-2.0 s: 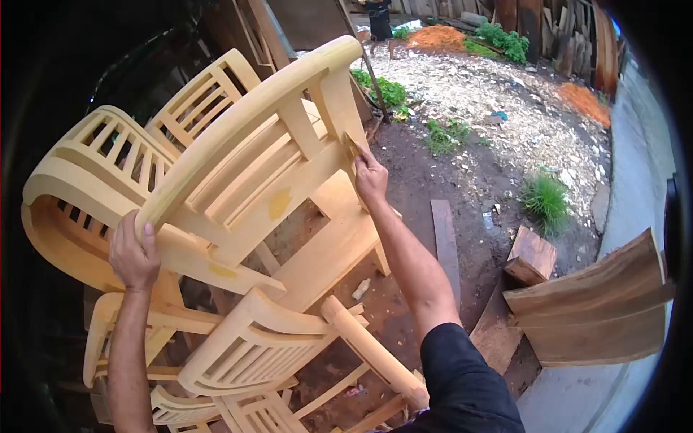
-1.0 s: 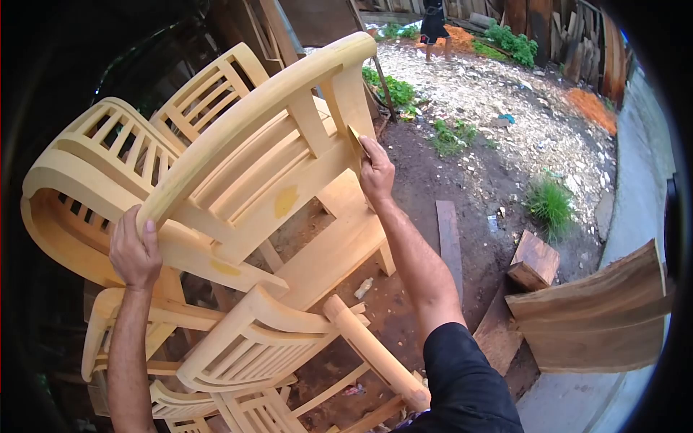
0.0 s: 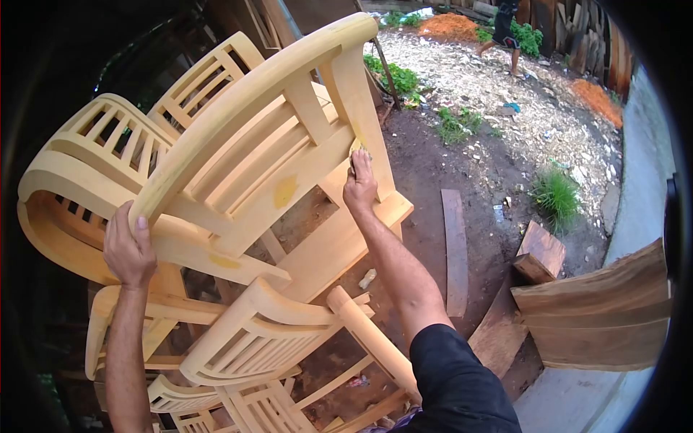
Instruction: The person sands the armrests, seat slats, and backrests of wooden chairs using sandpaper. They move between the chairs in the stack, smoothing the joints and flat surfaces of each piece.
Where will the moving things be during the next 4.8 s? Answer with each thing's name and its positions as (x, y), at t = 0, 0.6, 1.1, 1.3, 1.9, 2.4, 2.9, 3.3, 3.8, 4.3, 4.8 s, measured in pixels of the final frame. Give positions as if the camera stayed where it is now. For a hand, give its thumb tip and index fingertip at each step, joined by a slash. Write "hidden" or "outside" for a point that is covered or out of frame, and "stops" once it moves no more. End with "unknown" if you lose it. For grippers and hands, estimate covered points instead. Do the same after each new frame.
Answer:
flat scraper with yellow putty: (356, 153) (364, 137) (442, 207) (471, 319) (476, 421) outside (533, 386) (557, 329) (559, 252) (520, 109) outside
left hand: (140, 215)/(131, 201) (139, 215)/(129, 202) (140, 217)/(127, 206) (139, 219)/(127, 208) (335, 391)/(344, 381) outside (328, 327)/(322, 315) (270, 59)/(253, 67) (275, 52)/(258, 54) (273, 54)/(253, 54) (272, 77)/(243, 75)
right hand: (353, 165)/(355, 149) (364, 141)/(367, 130) (459, 209)/(459, 199) (481, 319)/(480, 314) (486, 423)/(486, 419) outside/(509, 431) (548, 387)/(544, 379) (570, 325)/(565, 318) (573, 245)/(563, 238) (540, 108)/(525, 94) outside

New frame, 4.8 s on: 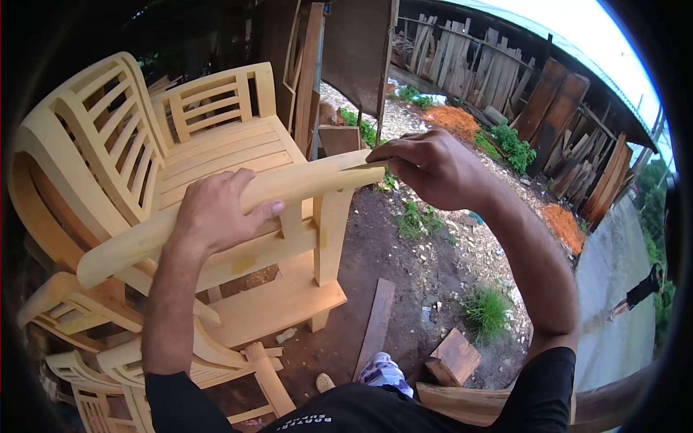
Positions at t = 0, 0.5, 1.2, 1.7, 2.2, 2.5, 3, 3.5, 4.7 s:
flat scraper with yellow putty: (366, 166) (347, 172) (359, 206) (351, 164) (358, 178) (363, 202) (354, 148) (349, 165) (391, 193)
right hand: (393, 165)/(378, 159) (380, 175)/(361, 168) (379, 232)/(361, 212) (389, 183)/(361, 159) (372, 208)/(357, 188) (375, 230)/(361, 211) (370, 133)/(359, 129) (375, 164)/(364, 159) (411, 213)/(399, 196)

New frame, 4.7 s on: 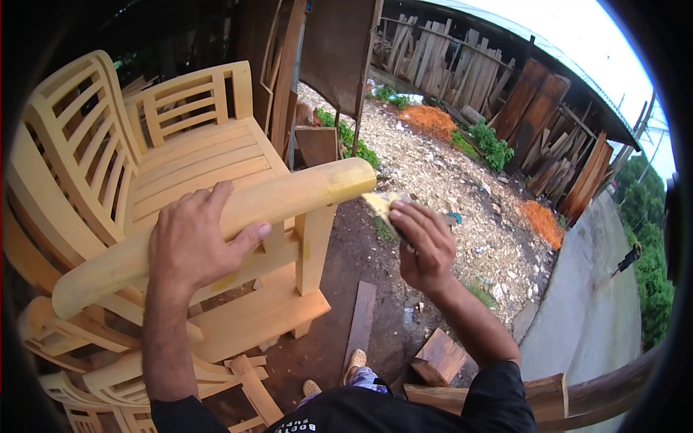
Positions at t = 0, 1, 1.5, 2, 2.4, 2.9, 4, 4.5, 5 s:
flat scraper with yellow putty: (386, 208) (375, 186) (378, 208) (398, 204) (342, 210) (376, 188) (361, 186) (410, 192) (403, 187)
right hand: (407, 229)/(394, 212) (384, 198)/(377, 175) (397, 225)/(388, 194) (409, 210)/(409, 188) (354, 234)/(350, 200) (404, 203)/(395, 186) (388, 218)/(372, 188) (420, 206)/(419, 187) (421, 193)/(413, 179)

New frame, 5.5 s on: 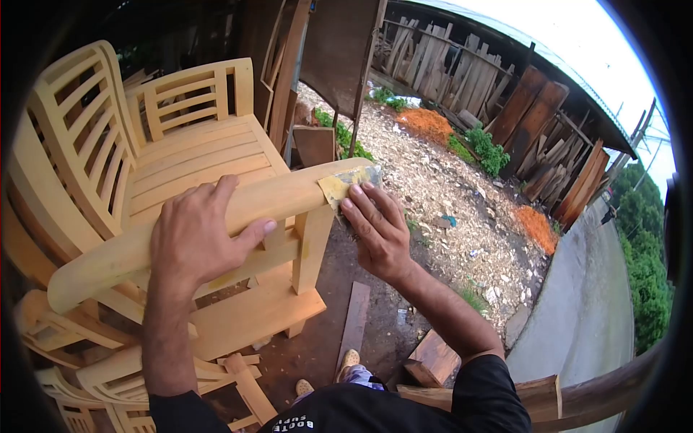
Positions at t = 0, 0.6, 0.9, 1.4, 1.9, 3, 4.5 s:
flat scraper with yellow putty: (348, 186) (382, 190) (354, 174) (357, 201) (390, 252) (398, 267) (336, 227)
left hand: (258, 224)/(228, 185) (263, 224)/(231, 182) (262, 225)/(228, 185) (260, 224)/(229, 187) (260, 231)/(221, 199) (132, 269)/(106, 247) (131, 205)/(134, 222)
right hand: (363, 223)/(345, 202) (408, 212)/(396, 196) (384, 164)/(369, 161) (393, 222)/(372, 204) (410, 260)/(406, 245) (415, 262)/(404, 255) (344, 231)/(338, 226)

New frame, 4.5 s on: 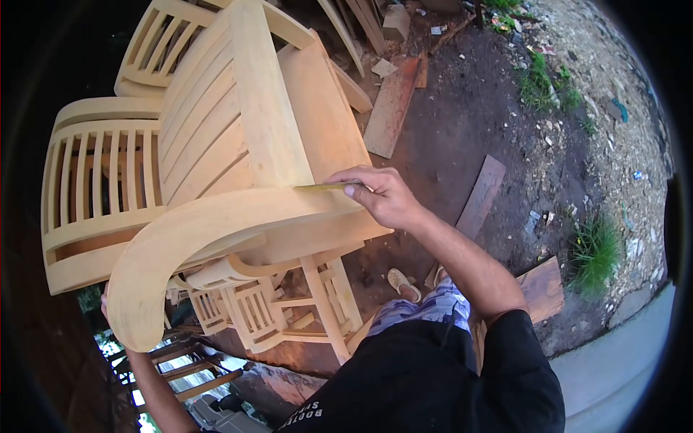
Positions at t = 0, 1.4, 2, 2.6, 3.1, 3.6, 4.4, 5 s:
flat scraper with yellow putty: (325, 186) (311, 190) (354, 198) (337, 139) (444, 137) (438, 77) outside outside
left hand: (104, 295)/(119, 277) (103, 295)/(117, 277) (105, 297)/(118, 280) (103, 292)/(122, 278) (107, 283)/(124, 285) (88, 146)/(86, 165) (213, 37)/(203, 33) (215, 33)/(207, 32)
right hand: (346, 189)/(331, 180) (335, 197)/(315, 183) (371, 211)/(355, 191) (359, 137)/(343, 114) (456, 132)/(447, 128) (449, 71)/(437, 70) outside outside

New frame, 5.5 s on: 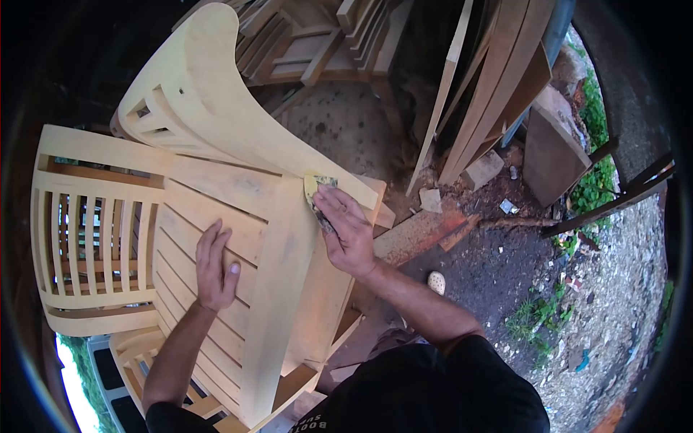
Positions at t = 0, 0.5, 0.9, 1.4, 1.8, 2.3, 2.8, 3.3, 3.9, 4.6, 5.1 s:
flat scraper with yellow putty: (319, 195) (342, 189) (348, 175) (334, 200) (353, 195) (342, 170) (264, 252) (258, 233) (202, 253) (216, 412) (227, 424)
left hand: (235, 262)/(226, 232) (233, 262)/(226, 232) (233, 262)/(226, 233) (235, 261)/(227, 231) (231, 262)/(225, 233) (228, 261)/(210, 232) (248, 287)/(223, 249) (172, 326)/(166, 334) (250, 385)/(226, 371) (369, 408)/(371, 408) (379, 411)/(384, 410)
right hand: (331, 224)/(318, 196) (351, 205)/(350, 188) (360, 191)/(354, 167) (343, 222)/(334, 199) (360, 208)/(359, 194) (360, 183)/(353, 164) (277, 258)/(268, 228) (264, 232)/(257, 207) (194, 242)/(188, 233) (208, 411)/(211, 407) (228, 424)/(224, 421)

